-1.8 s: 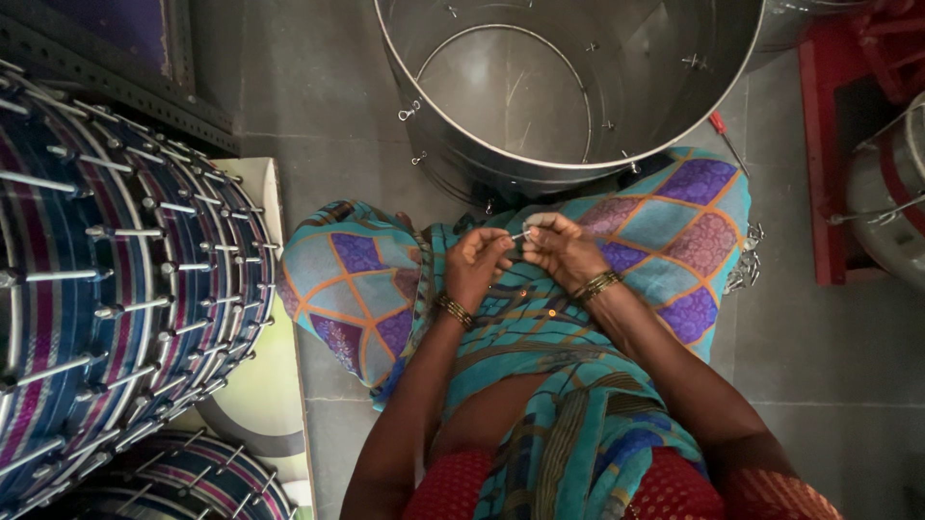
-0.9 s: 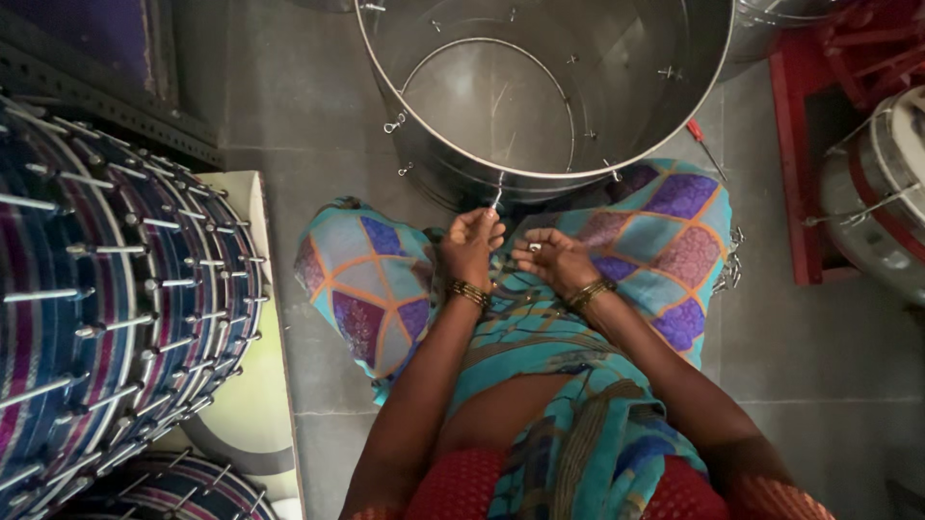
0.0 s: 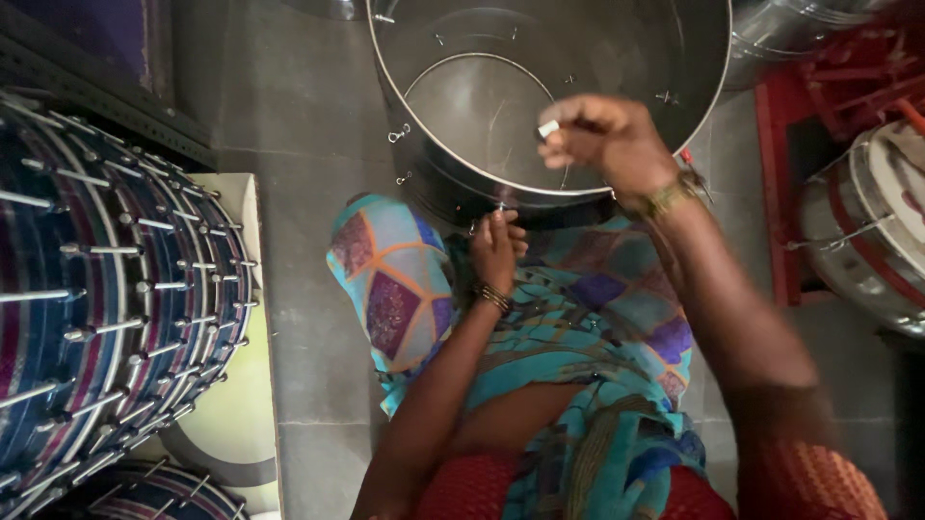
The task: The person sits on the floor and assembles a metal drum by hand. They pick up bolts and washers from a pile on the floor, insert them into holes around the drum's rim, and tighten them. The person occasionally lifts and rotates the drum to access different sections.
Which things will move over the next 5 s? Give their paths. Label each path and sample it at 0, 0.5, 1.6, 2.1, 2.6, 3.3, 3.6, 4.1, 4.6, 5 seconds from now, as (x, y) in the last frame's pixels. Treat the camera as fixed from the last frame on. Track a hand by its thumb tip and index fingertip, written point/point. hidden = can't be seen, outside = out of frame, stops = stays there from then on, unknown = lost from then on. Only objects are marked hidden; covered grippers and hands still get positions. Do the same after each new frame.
right hand: (558, 137)/(548, 126) (498, 177)/(496, 170) (509, 208)/(510, 195) (507, 201)/(515, 196) (505, 206)/(505, 200) (507, 204)/(498, 202) (514, 189)/(512, 185) (512, 207)/(511, 197) stops

